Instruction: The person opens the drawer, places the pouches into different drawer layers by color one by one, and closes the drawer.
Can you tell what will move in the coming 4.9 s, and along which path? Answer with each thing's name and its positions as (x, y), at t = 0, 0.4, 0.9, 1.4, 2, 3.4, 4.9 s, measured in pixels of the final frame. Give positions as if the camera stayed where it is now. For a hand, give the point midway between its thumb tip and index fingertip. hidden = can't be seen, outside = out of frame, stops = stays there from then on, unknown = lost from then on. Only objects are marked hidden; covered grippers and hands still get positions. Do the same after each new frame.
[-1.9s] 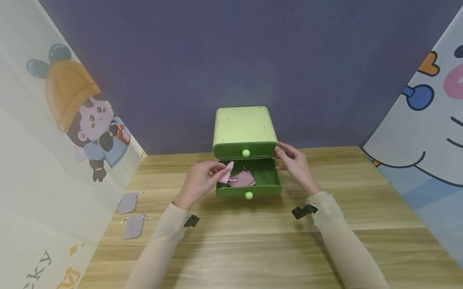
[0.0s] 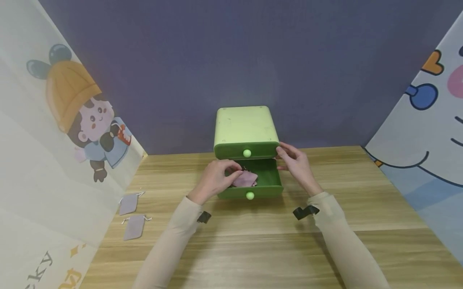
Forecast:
green middle drawer: (250, 186) (250, 186) (250, 186) (250, 186) (250, 187) (248, 180) (248, 170)
left hand: (244, 173) (243, 177) (245, 186) (252, 199) (253, 201) (250, 189) (249, 176)

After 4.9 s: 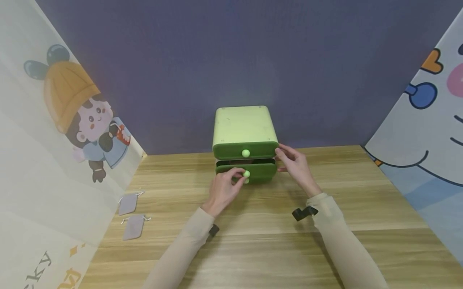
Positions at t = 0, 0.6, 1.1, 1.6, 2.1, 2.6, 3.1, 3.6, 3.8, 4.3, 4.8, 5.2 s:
left hand: (248, 176) (248, 172) (245, 169) (245, 168) (245, 171) (249, 179) (250, 180) (250, 182) (250, 182) (250, 182) (251, 184) (251, 187)

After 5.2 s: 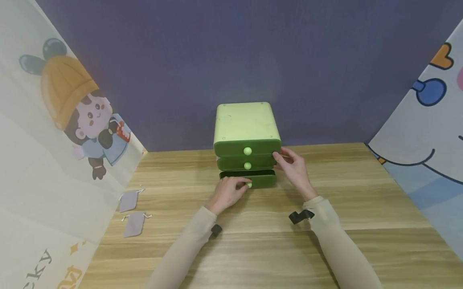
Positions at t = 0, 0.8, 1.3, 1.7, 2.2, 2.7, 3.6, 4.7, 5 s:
green bottom drawer: (248, 180) (249, 183) (249, 184) (250, 186) (250, 189) (251, 191) stops
left hand: (253, 185) (253, 190) (254, 193) (255, 197) (256, 203) (256, 208) (257, 215) (250, 219) (240, 213)

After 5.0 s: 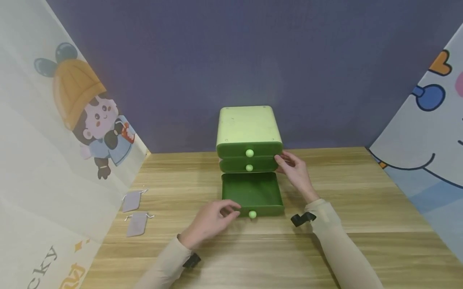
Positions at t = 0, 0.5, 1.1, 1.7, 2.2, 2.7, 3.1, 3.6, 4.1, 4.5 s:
grey drawstring pouch: (137, 224) (137, 224) (137, 224) (137, 224) (137, 224) (141, 224) (141, 224) (144, 222) (150, 212) (160, 210)
left hand: (242, 213) (218, 211) (172, 209) (141, 210) (138, 216) (138, 221) (139, 221) (143, 220) (152, 208) (162, 207)

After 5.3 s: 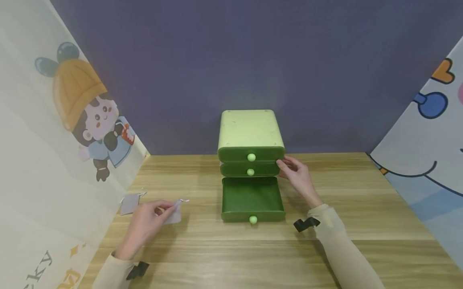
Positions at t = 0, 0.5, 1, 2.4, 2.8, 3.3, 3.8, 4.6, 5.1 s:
grey drawstring pouch: (174, 213) (182, 212) (190, 209) (224, 196) (230, 194) (242, 192) (247, 192) (247, 203) (247, 203)
left hand: (174, 209) (183, 209) (192, 207) (225, 195) (232, 192) (243, 189) (249, 189) (241, 190) (226, 191)

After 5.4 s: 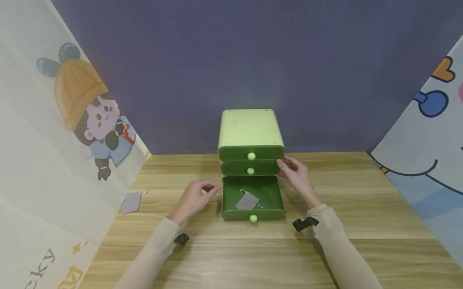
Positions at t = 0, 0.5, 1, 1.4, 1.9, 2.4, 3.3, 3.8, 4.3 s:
grey drawstring pouch: (131, 202) (131, 202) (131, 202) (131, 202) (131, 202) (131, 202) (138, 201) (139, 203) (144, 204)
left hand: (220, 190) (207, 192) (191, 193) (175, 192) (154, 191) (140, 195) (134, 202) (136, 204) (142, 203)

